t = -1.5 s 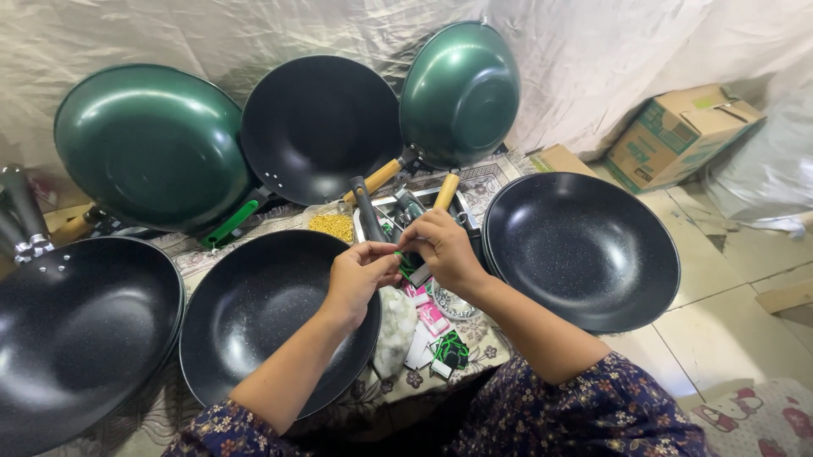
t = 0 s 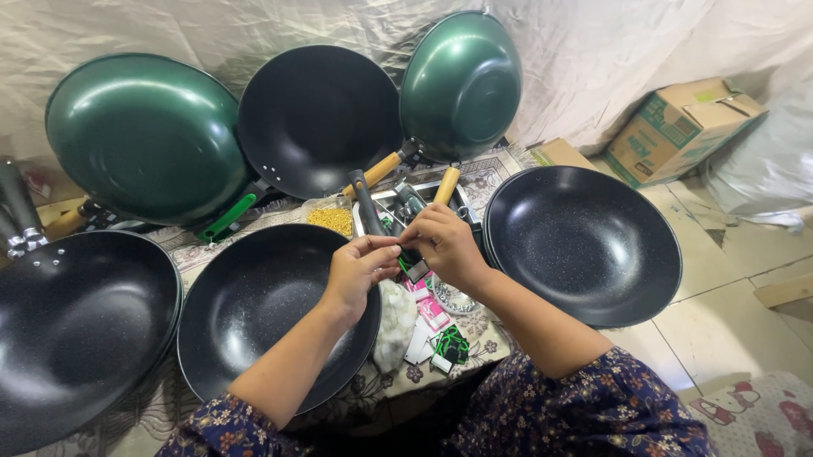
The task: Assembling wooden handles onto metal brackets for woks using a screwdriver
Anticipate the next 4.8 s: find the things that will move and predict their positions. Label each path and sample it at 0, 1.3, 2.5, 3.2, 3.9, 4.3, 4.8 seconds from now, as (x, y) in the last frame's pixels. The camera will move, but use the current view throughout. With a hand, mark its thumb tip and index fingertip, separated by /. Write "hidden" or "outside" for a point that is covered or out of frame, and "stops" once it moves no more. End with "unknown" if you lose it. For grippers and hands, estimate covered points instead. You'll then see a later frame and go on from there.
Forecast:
green and black hang tag with string: (412, 264) (406, 264) (390, 251) (396, 259) (400, 264) (402, 264) (401, 253)
left hand: (401, 250)/(398, 242) (400, 249)/(386, 228) (374, 243)/(354, 226) (384, 250)/(373, 231) (377, 243)/(367, 225) stops
right hand: (405, 237)/(403, 243) (408, 242)/(404, 241) (423, 255)/(417, 246) (405, 256)/(403, 251) (407, 263)/(405, 257) (410, 259)/(407, 255) (413, 259)/(408, 254)

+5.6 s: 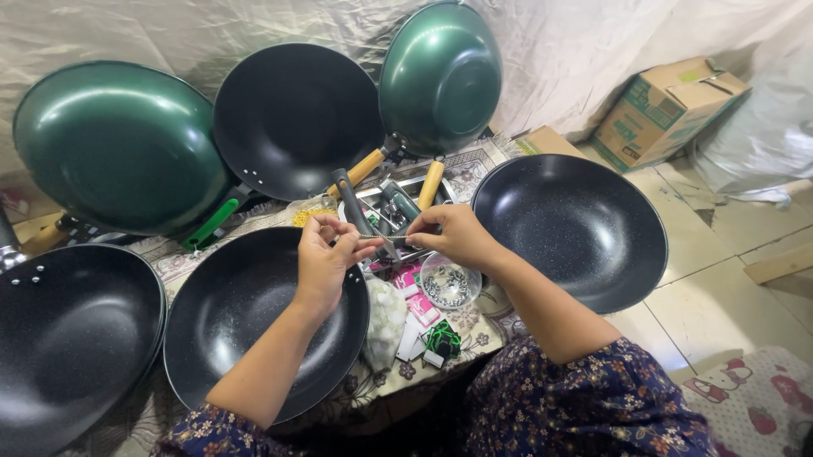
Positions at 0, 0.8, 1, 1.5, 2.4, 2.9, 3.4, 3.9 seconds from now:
green and black hang tag with string: (390, 250) (392, 235) (408, 230) (436, 225) (451, 213) (451, 213) (444, 211) hidden
left hand: (354, 235)/(336, 224) (360, 228)/(337, 219) (385, 228)/(361, 220) (422, 211)/(403, 202) (440, 197)/(425, 187) (441, 199)/(441, 194) (440, 195)/(445, 192) (446, 199)/(445, 188)
right hand: (410, 244)/(408, 235) (421, 215)/(425, 205) (430, 209)/(438, 204) (441, 209)/(451, 207) (450, 199)/(450, 195) (454, 205)/(456, 206) (450, 204)/(456, 202) (448, 199)/(457, 202)

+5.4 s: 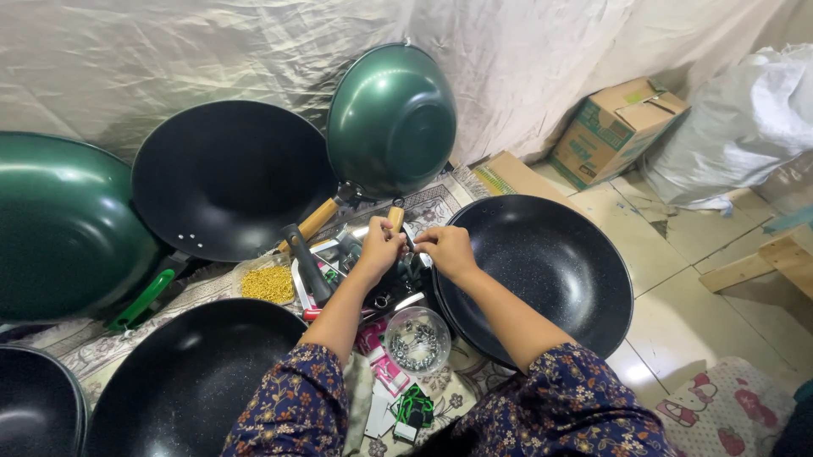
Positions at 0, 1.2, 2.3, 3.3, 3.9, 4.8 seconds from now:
left hand: (402, 235)/(390, 227) (398, 240)/(383, 232) (402, 239)/(394, 226) (408, 251)/(405, 240) (405, 243)/(398, 230) (407, 248)/(401, 228)

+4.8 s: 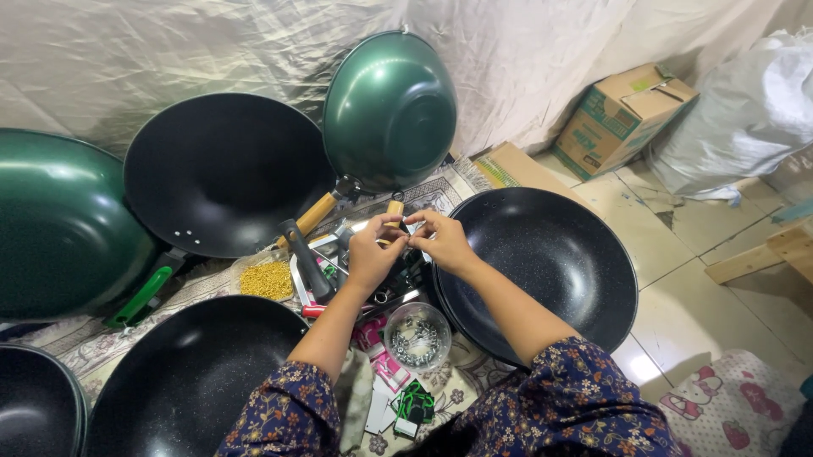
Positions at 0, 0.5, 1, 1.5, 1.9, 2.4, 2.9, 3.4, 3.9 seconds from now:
right hand: (413, 244)/(406, 222) (409, 243)/(409, 238) stops

